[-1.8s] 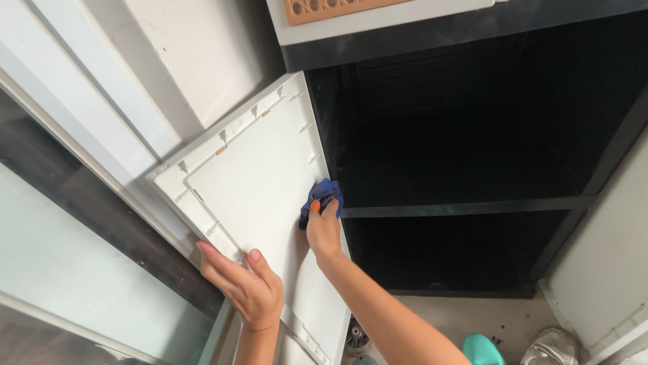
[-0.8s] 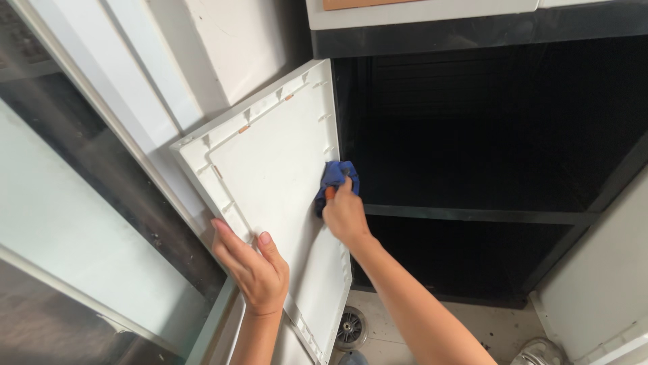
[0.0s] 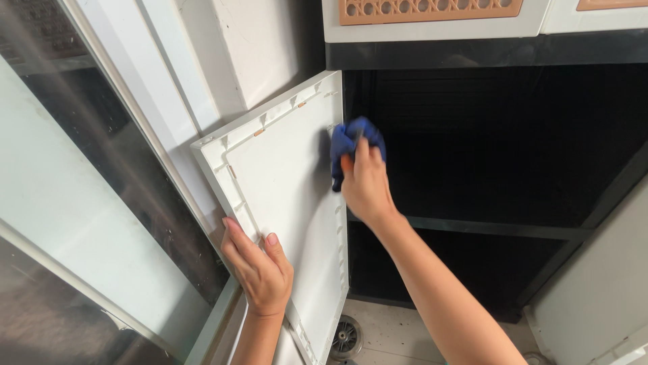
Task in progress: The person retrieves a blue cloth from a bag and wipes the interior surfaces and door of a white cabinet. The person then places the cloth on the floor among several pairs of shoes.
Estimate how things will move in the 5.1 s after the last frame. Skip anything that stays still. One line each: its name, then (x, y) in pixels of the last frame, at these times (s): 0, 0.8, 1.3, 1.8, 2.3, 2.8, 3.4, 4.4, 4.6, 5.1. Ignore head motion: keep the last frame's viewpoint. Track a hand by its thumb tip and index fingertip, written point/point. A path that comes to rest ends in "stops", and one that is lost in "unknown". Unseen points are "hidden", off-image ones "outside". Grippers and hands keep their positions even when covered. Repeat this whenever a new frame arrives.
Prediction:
blue cloth: (356, 144) (347, 266) (338, 260) (326, 214) (339, 187) (360, 257) (383, 291) (374, 304) (375, 315) (380, 307)
left hand: (271, 234)/(229, 219) (269, 241)/(224, 225) (263, 244)/(221, 228) (263, 242)/(224, 225) (268, 245)/(221, 233) (275, 241)/(230, 231) (274, 243)/(234, 234) (280, 238)/(240, 236) (295, 235)/(259, 224) (340, 296)/(341, 264)
right hand: (342, 159)/(349, 145) (333, 267)/(342, 256) (317, 267)/(330, 242) (307, 227)/(322, 207) (318, 200)/(328, 179) (345, 253)/(343, 250) (379, 293)/(389, 295) (361, 319)/(357, 311) (364, 310)/(360, 305) (364, 309)/(360, 301)

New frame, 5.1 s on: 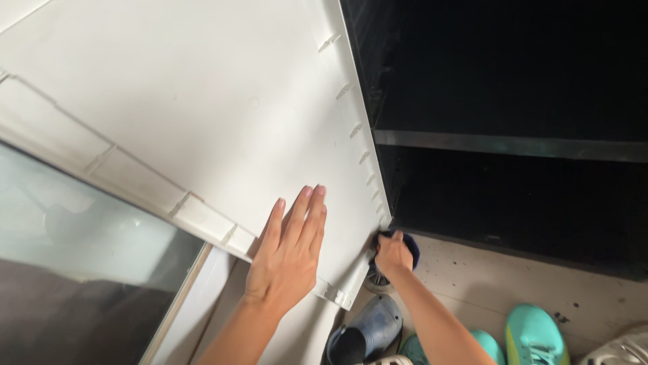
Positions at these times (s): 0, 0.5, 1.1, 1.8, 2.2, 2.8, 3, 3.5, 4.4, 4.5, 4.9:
blue cloth: (400, 249) (395, 256) (382, 263) (376, 270) (372, 281) (364, 186) (372, 211) (358, 230) (604, 81) outside (430, 88)
left hand: (314, 247)/(320, 207) (308, 236)/(317, 197) (305, 233)/(311, 195) (305, 230)/(309, 193) (303, 229)/(308, 192) (308, 230)/(309, 194) (307, 231)/(309, 195) (307, 234)/(308, 196) (319, 244)/(310, 210) (323, 235)/(310, 211) (325, 215)/(315, 209)
right hand: (381, 249)/(378, 240) (387, 266)/(380, 256) (370, 271)/(361, 262) (366, 303)/(357, 300) (357, 307)/(347, 299) (357, 199)/(364, 178) (358, 208)/(367, 193) (347, 236)/(360, 218) (580, 137)/(566, 89) (635, 137)/(626, 88) (407, 116)/(399, 88)

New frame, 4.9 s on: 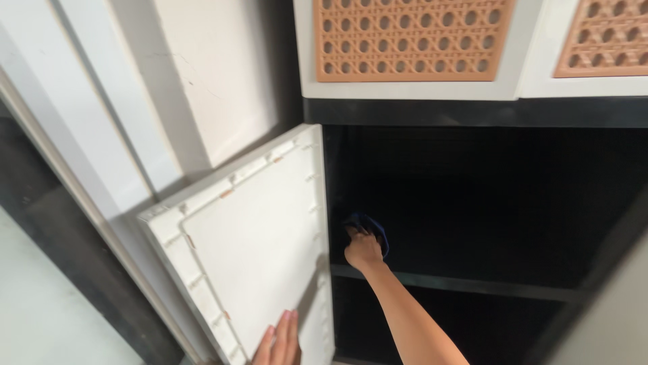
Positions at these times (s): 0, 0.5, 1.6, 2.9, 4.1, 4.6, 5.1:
blue cloth: (367, 232) (360, 274) outside outside stops
left hand: (293, 336)/(283, 332) (294, 351)/(285, 337) (318, 364)/(318, 328) outside outside outside outside
right hand: (353, 250)/(345, 230) (375, 297)/(346, 287) outside unknown

